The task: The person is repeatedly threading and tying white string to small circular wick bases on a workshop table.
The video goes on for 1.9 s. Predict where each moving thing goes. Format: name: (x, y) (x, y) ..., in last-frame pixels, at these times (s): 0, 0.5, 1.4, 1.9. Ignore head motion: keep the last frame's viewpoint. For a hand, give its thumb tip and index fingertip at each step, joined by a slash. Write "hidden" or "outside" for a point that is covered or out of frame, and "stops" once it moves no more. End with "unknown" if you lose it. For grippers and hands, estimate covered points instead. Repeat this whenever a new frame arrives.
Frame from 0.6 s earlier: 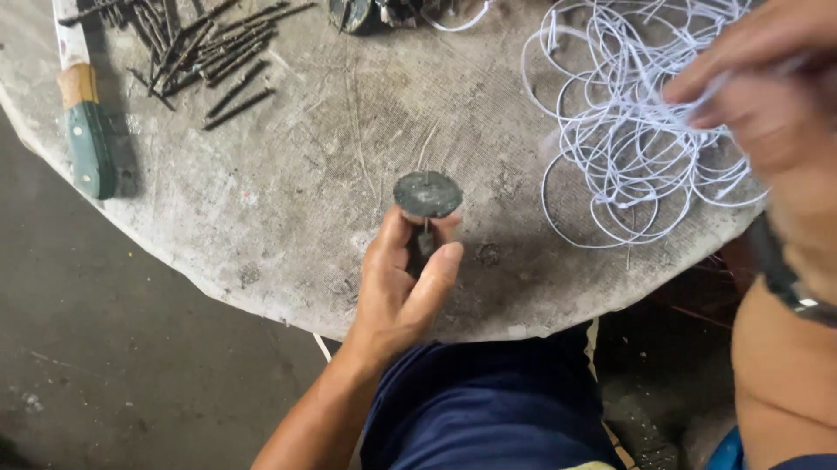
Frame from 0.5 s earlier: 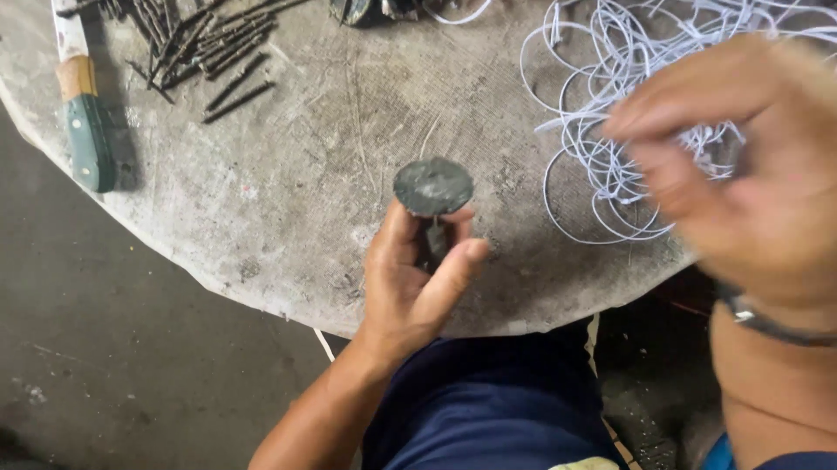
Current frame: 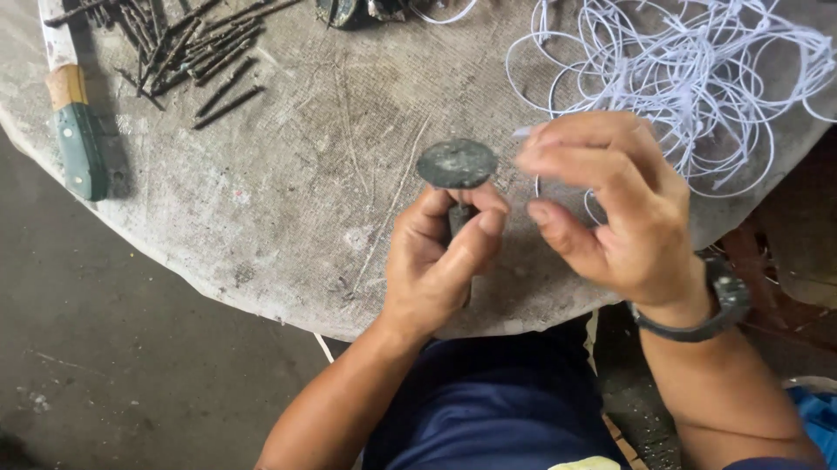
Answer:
dark round wick base with stem: (456, 168) (409, 177) (420, 189) (514, 157)
knotted white string loop: hidden hidden (756, 175) (686, 209)
left hand: (495, 216)/(496, 214) (451, 216)/(456, 201) (452, 222)/(463, 210) (554, 210)/(551, 169)
right hand: (530, 207)/(530, 165) outside/(787, 99) (754, 100)/(774, 91) (700, 155)/(672, 156)

